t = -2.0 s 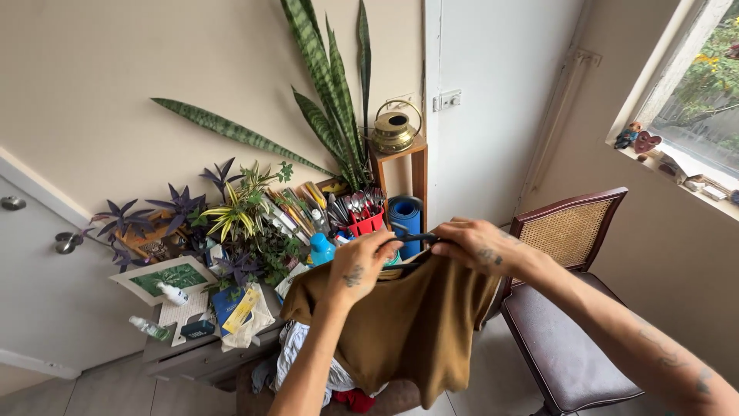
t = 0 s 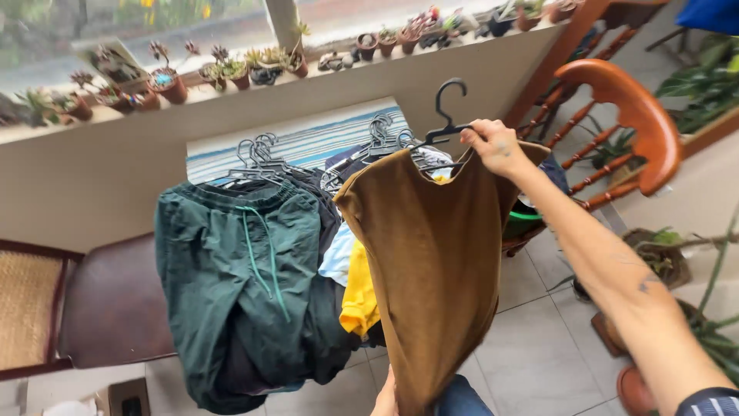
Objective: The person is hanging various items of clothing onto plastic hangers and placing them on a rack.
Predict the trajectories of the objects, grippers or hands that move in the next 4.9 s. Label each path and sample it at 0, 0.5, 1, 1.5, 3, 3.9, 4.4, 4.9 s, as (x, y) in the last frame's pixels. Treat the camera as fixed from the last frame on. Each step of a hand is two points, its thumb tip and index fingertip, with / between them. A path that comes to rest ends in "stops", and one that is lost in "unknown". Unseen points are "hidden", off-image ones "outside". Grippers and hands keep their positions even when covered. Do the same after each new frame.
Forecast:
brown shirt on a black hanger: (436, 260) (436, 249) (426, 209) stops
left hand: (399, 384)/(409, 391) outside outside outside unknown
right hand: (462, 134)/(464, 139) (400, 201)/(413, 179) (371, 268)/(385, 257) outside outside outside outside outside

